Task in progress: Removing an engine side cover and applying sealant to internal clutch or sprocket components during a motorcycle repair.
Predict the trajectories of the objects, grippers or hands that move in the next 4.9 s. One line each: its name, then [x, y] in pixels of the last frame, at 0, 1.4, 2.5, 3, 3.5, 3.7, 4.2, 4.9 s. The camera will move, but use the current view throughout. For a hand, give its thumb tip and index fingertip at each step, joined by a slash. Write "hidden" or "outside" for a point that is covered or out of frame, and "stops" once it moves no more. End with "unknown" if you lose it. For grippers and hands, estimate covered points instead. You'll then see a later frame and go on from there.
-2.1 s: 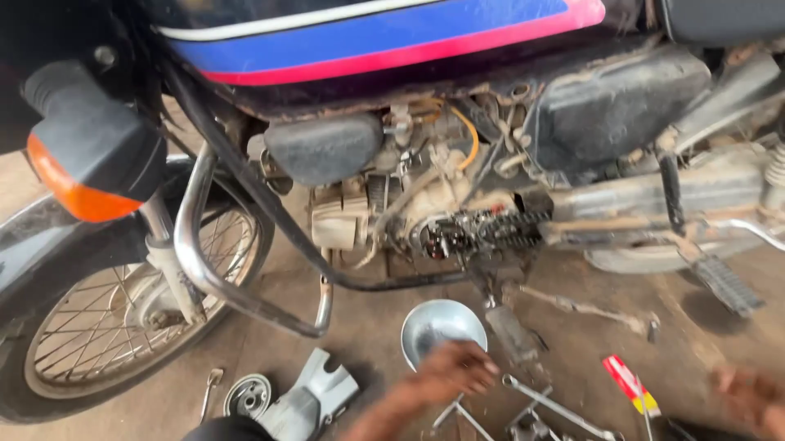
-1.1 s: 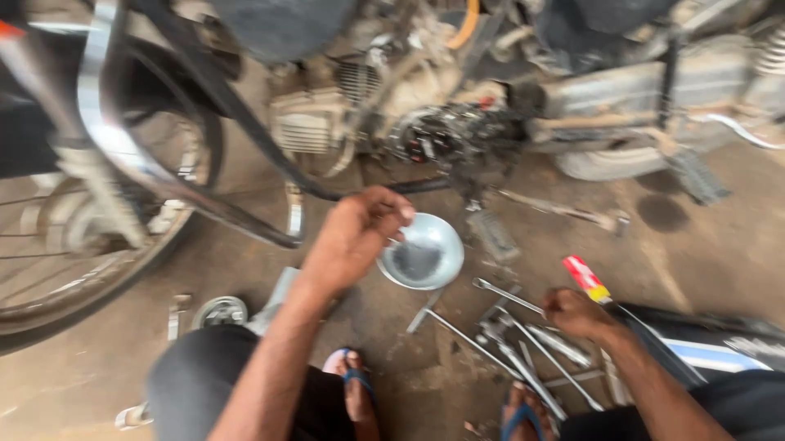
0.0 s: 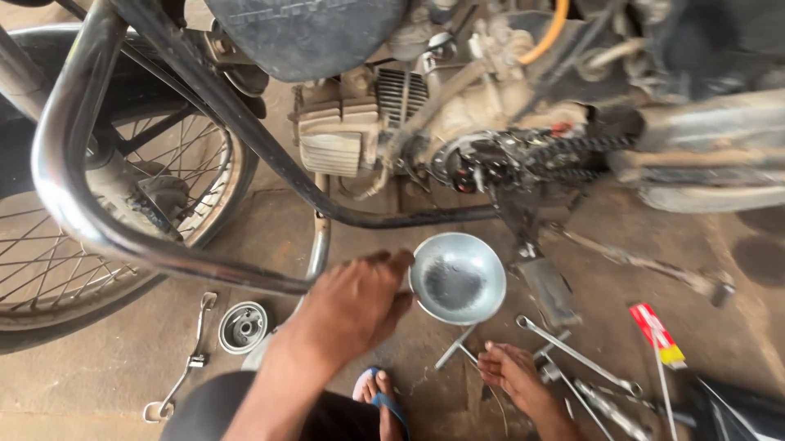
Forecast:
black-handled screwdriver: [657, 410] hidden hidden hidden outside [743, 310] [562, 334] [574, 220]
left hand: [413, 293]/[405, 265] [412, 322]/[402, 285] [456, 351]/[449, 317] [438, 326]/[439, 314] [616, 395]/[586, 375] [721, 388]/[697, 360] [524, 287]/[546, 294] [506, 341]/[508, 333]
right hand: [491, 346]/[489, 350] [534, 306]/[536, 306] [635, 415]/[632, 391] unknown

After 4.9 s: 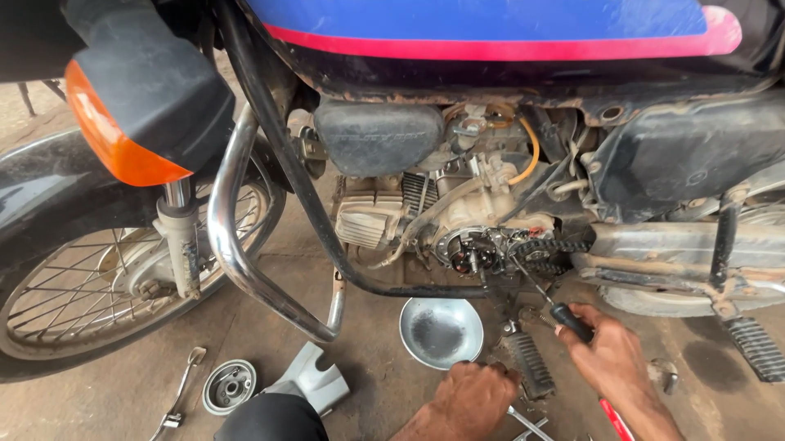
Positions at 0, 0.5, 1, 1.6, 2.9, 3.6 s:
black-handled screwdriver: [551, 303] [552, 298] [542, 294] [542, 283] [551, 290] [564, 273]
left hand: [499, 392]/[501, 386] [494, 398]/[494, 392] [492, 402]/[494, 394] [499, 412]/[500, 400] [492, 429]/[494, 419] [496, 439]/[495, 431]
right hand: [562, 330]/[573, 308] [559, 319]/[567, 304] [547, 317]/[557, 303] [551, 300]/[559, 288] [562, 312]/[574, 293] [580, 280]/[590, 279]

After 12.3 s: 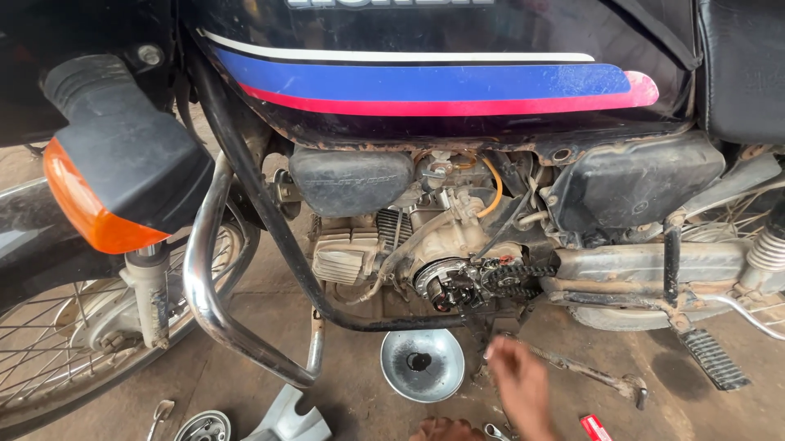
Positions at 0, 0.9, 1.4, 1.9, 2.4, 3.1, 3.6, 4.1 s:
round stator plate with coils: [449, 288] [449, 288] [449, 288] [470, 294] [454, 289] [458, 287] [461, 298] [473, 302]
left hand: [469, 434]/[467, 422] [474, 365]/[487, 357] [497, 278]/[505, 266] [467, 269]/[469, 262] [433, 279]/[431, 268] [427, 276]/[432, 270] [437, 283]/[431, 280] [471, 283]/[472, 269]
right hand: [490, 359]/[495, 348] [498, 283]/[499, 281] [502, 284]/[501, 285] [494, 286]/[497, 284] [476, 288]/[480, 293] [443, 290]/[471, 288] [447, 300]/[466, 302] [446, 305]/[470, 302]

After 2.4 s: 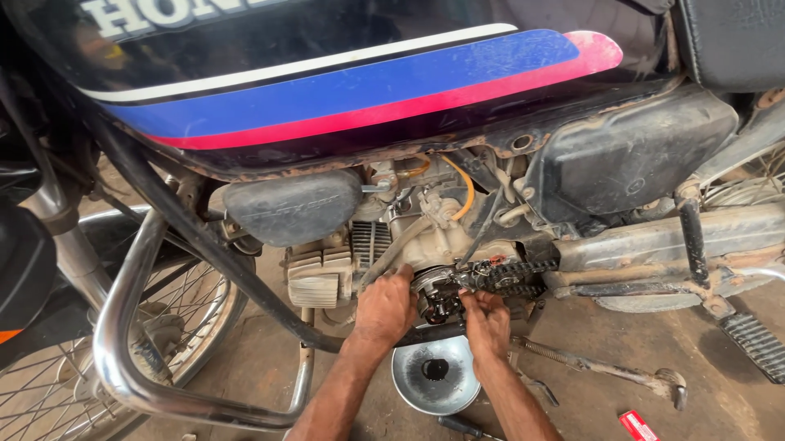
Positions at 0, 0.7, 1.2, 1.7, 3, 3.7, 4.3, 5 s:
round stator plate with coils: [438, 298] [439, 298] [443, 309] [458, 310] [449, 316] [452, 319] [455, 316] [452, 330]
left hand: [410, 294]/[407, 281] [403, 291]/[408, 283] [415, 296]/[408, 294] [453, 291]/[453, 274] [458, 286]/[447, 277] [461, 287]/[450, 284] stops
right hand: [462, 292]/[471, 295] [421, 305]/[455, 296] [425, 316]/[450, 312] [427, 319]/[457, 310] [418, 328]/[458, 308] [420, 329]/[459, 310] [425, 326]/[461, 307] [473, 281]/[470, 282]

